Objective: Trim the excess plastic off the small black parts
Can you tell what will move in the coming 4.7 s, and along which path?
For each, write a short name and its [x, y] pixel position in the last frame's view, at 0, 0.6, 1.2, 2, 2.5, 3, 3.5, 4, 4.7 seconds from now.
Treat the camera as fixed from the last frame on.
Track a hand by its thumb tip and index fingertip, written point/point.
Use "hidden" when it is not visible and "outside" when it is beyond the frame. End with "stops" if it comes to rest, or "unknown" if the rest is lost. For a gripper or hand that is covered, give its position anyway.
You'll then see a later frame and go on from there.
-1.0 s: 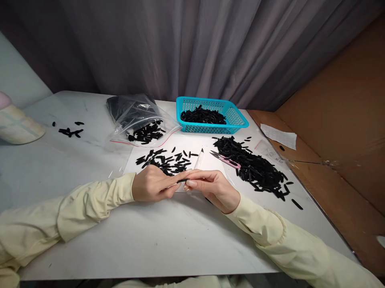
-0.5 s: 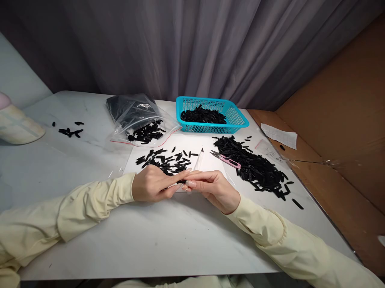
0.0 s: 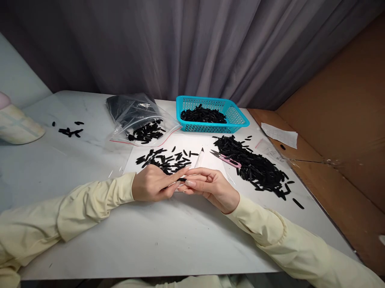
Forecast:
small black plastic part: hidden hidden hidden hidden hidden [159, 153] [164, 151] [183, 167] [185, 168]
left hand: [173, 181]/[191, 168] [173, 181]/[194, 170] [174, 182]/[192, 170] [174, 181]/[192, 167] [169, 143]/[182, 155] [166, 142]/[167, 155] [168, 140]/[172, 156] [176, 172]/[186, 164] [175, 172]/[185, 165]
right hand: [191, 183]/[185, 174] [189, 182]/[184, 174] [189, 182]/[184, 176] [189, 183]/[185, 174] [204, 115]/[203, 113] [162, 159]/[159, 161] [168, 153]/[171, 155] [185, 167]/[186, 177] [187, 164]/[186, 178]

